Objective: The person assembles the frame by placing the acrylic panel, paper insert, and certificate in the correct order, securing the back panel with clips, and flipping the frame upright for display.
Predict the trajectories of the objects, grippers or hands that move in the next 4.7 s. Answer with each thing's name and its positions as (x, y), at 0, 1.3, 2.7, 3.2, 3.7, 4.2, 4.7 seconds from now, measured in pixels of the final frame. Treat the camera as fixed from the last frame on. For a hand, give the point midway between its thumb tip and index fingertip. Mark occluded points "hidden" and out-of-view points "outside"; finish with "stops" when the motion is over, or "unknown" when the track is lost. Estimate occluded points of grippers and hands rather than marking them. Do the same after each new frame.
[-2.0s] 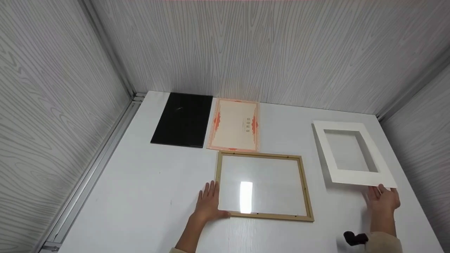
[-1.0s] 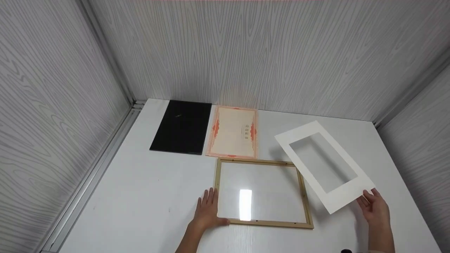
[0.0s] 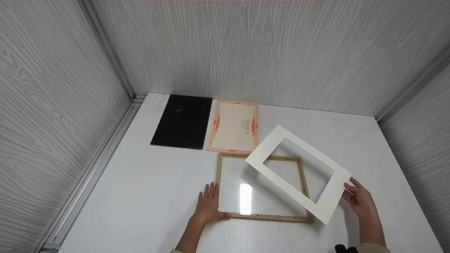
white paper mat insert: (298, 170) (275, 183) (264, 186) stops
right hand: (342, 175) (318, 169) (300, 164) (297, 164) (295, 164) (293, 174) (296, 197)

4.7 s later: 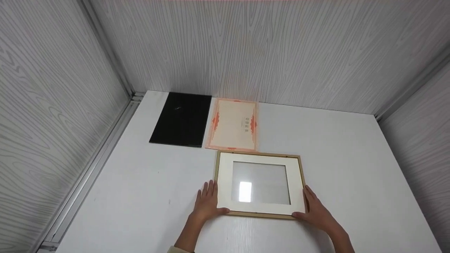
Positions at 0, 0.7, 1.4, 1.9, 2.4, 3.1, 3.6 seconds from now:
right hand: (295, 195) (296, 195) (299, 168) (271, 141) (257, 141) (256, 138) (253, 136)

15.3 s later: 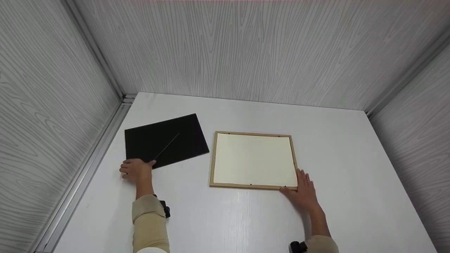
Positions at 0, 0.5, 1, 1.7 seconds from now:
black back panel: (166, 142) (162, 143) (161, 144) (161, 134)
left hand: (136, 158) (125, 162) (125, 157) (122, 154)

